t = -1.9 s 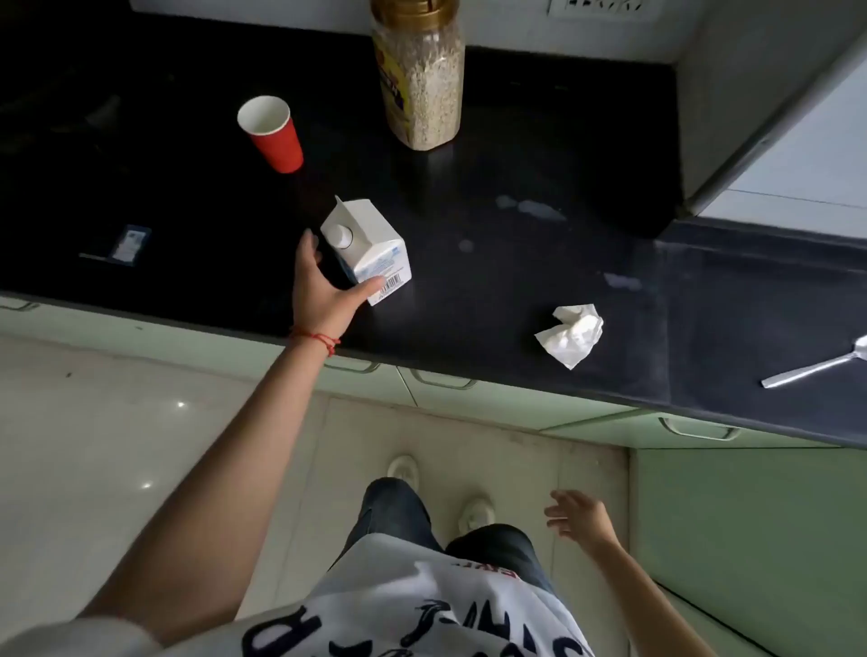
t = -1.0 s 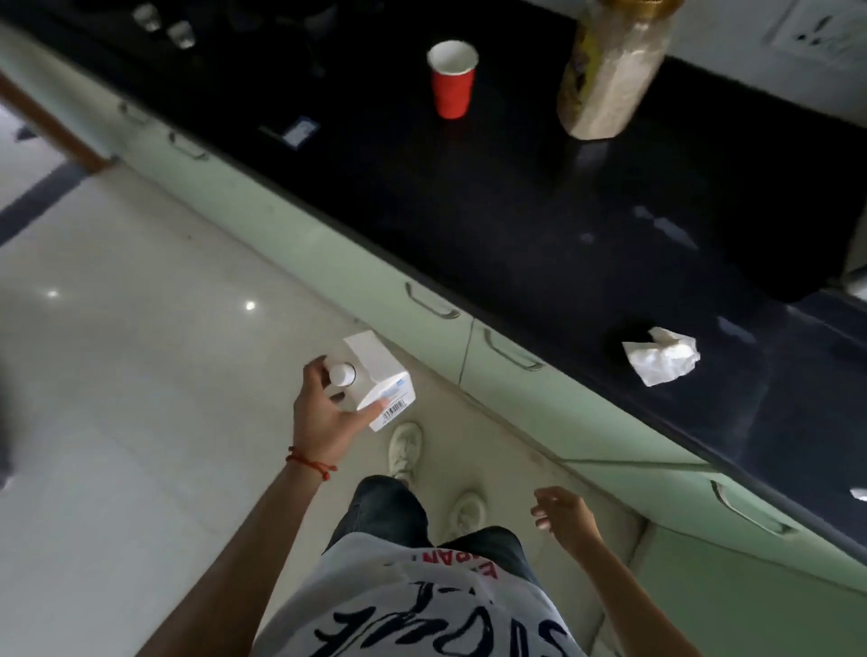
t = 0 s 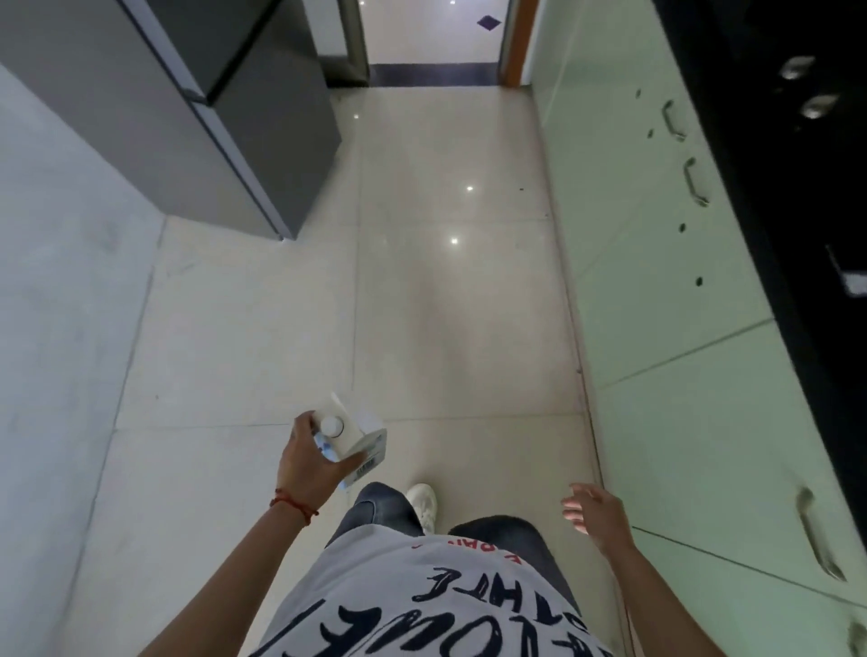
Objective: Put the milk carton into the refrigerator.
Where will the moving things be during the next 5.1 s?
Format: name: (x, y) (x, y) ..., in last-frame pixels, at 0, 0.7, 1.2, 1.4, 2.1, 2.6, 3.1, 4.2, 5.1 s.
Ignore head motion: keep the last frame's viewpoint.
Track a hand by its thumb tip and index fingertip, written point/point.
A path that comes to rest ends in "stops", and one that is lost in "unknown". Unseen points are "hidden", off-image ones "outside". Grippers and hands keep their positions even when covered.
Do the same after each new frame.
white milk carton: (351, 439) (263, 326) (164, 218) (128, 142) (100, 73) (75, 38) (102, 30) outside outside
grey upper refrigerator door: (210, 37) (210, 37) (210, 37) (210, 37) outside outside outside outside outside
left hand: (365, 453)/(324, 420) (288, 320)/(235, 335) (183, 209)/(144, 232) (147, 138)/(101, 147) (114, 75)/(69, 72) (89, 45)/(45, 32) (114, 42)/(79, 19) outside outside
right hand: (573, 493)/(566, 490) (455, 257)/(450, 264) (326, 163)/(324, 173) (258, 103)/(259, 112) outside outside outside outside outside

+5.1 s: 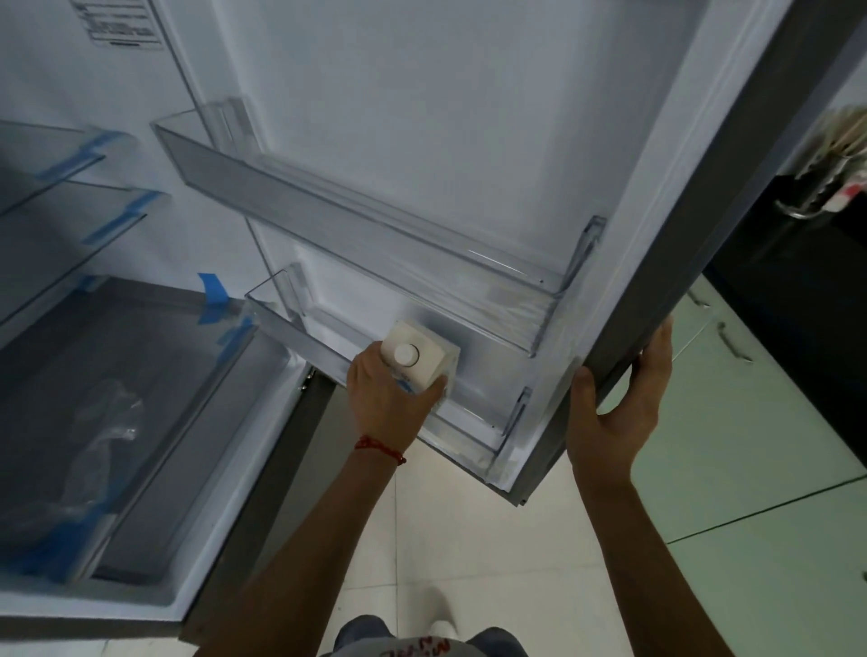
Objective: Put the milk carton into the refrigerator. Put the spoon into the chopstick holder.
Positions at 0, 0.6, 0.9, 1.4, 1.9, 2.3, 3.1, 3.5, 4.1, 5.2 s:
white milk carton: (420, 359) (394, 370) (394, 370) (394, 370) hidden hidden hidden hidden hidden hidden
grey upper refrigerator door: (474, 217) (461, 236) (458, 272) (354, 337) (131, 305) (57, 332) (195, 465) hidden hidden hidden
left hand: (447, 379)/(396, 354) (441, 460)/(436, 424) (370, 516)/(384, 493) (104, 640)/(146, 568) outside outside outside outside outside unknown
right hand: (586, 363)/(651, 323) (538, 406)/(625, 376) (498, 488)/(572, 452) (274, 652)/(244, 643) outside/(30, 602) outside outside outside unknown

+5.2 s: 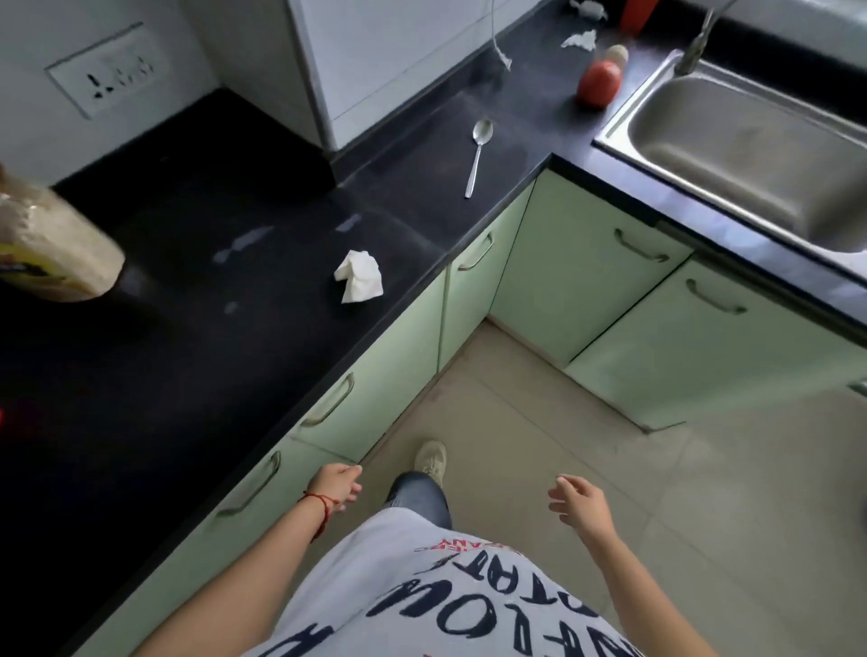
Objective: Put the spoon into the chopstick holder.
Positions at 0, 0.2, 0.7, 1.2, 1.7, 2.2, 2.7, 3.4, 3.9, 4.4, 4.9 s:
metal spoon: (477, 156) (477, 156) (477, 156) (477, 156) (469, 181) (482, 240) (497, 361) (345, 499) (138, 468) (112, 425) (98, 418)
left hand: (358, 466)/(361, 478) (402, 397)/(405, 407) (459, 310)/(461, 319) (451, 336)/(454, 348) (460, 354)/(468, 356) (468, 385)/(473, 394) (570, 541)/(577, 530) outside outside outside outside
right hand: (557, 483)/(551, 480) (576, 446)/(569, 445) (601, 339)/(593, 339) (519, 146)/(511, 147) (484, 132)/(474, 130) (478, 183)/(472, 180) (470, 329)/(462, 336) (313, 460)/(299, 463) (95, 410)/(66, 414) (97, 361)/(70, 358) (96, 354)/(76, 349)

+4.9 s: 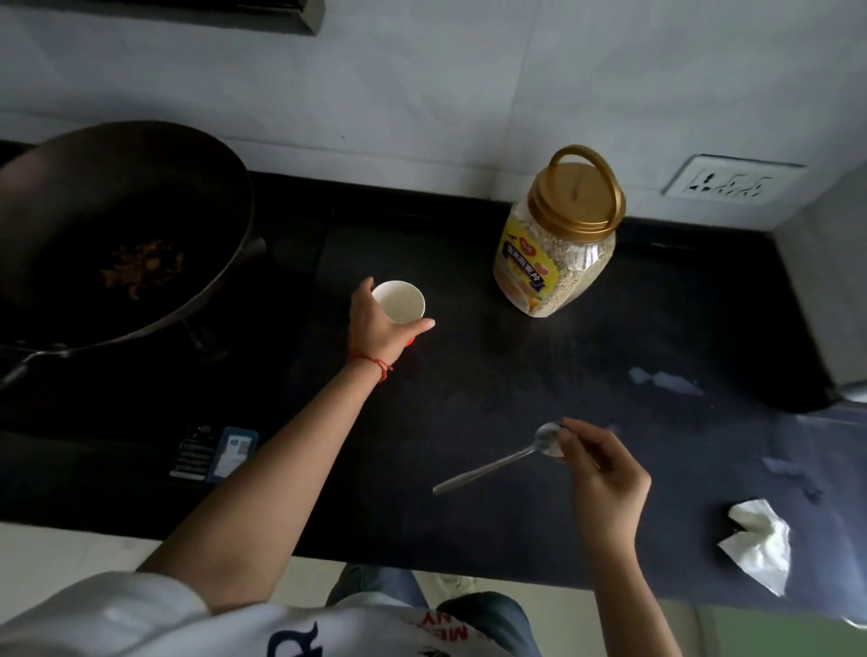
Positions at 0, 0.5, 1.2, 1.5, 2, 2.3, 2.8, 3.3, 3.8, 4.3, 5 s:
metal spoon: (504, 462) (483, 466) outside outside outside outside outside outside outside outside outside
red paper cup: (398, 310) (361, 365) outside outside outside outside outside outside outside outside outside
left hand: (431, 318)/(370, 278) (392, 378)/(345, 339) outside outside outside outside outside outside outside outside outside
right hand: (563, 434)/(562, 423) (535, 430)/(533, 420) (286, 603)/(266, 607) outside outside outside outside outside outside outside outside

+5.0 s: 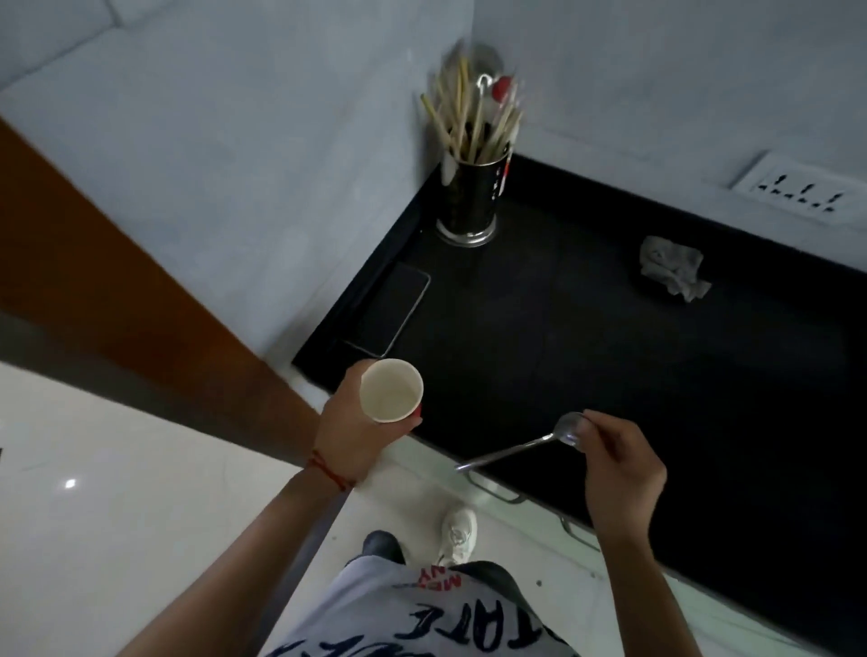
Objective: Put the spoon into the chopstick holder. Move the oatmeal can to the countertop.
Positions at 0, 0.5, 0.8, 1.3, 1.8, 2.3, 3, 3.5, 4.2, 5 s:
metal spoon: (523, 447) (513, 229) (509, 102) (480, 151) (491, 156) (491, 156) (491, 156) (491, 156) hidden hidden
red paper cup: (392, 394) (420, 322) (425, 302) (424, 297) (480, 266) (537, 202) (538, 199) (538, 199) hidden hidden
left hand: (420, 421)/(386, 367) (449, 341)/(415, 289) (456, 316)/(427, 273) (451, 312)/(427, 267) (504, 280)/(479, 237) (556, 213)/(528, 177) (552, 266)/(535, 231) (554, 407)/(560, 398) outside outside
right hand: (581, 421)/(582, 410) (563, 183)/(560, 173) (556, 36)/(547, 35) (489, 119)/(483, 121) (552, 279)/(569, 265) (549, 296)/(563, 287) (559, 307)/(571, 289) (643, 511)/(662, 502) outside outside

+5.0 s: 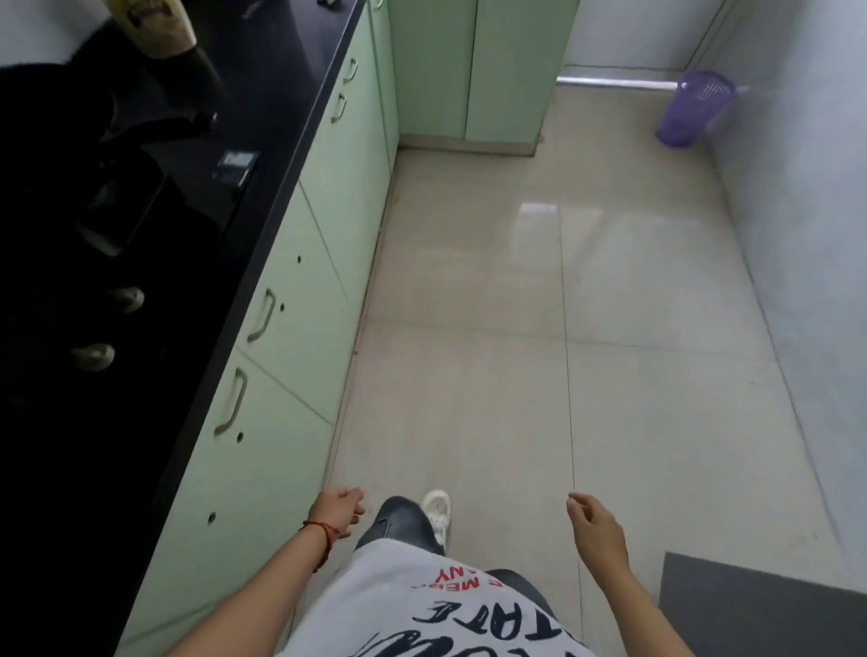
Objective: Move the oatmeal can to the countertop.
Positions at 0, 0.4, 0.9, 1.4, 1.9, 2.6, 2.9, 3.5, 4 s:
left hand: (361, 495)/(364, 506) (448, 311)/(451, 317) (442, 257)/(448, 258) (428, 151)/(433, 149) (406, 113)/(412, 112) (358, 104)/(360, 107) (275, 42)/(272, 28) outside/(104, 13) outside/(105, 5)
right hand: (571, 500)/(567, 494) (604, 381)/(600, 383) (594, 223)/(588, 230) (562, 141)/(559, 150) (501, 83)/(500, 92) (376, 30)/(372, 38) outside outside (163, 4)/outside

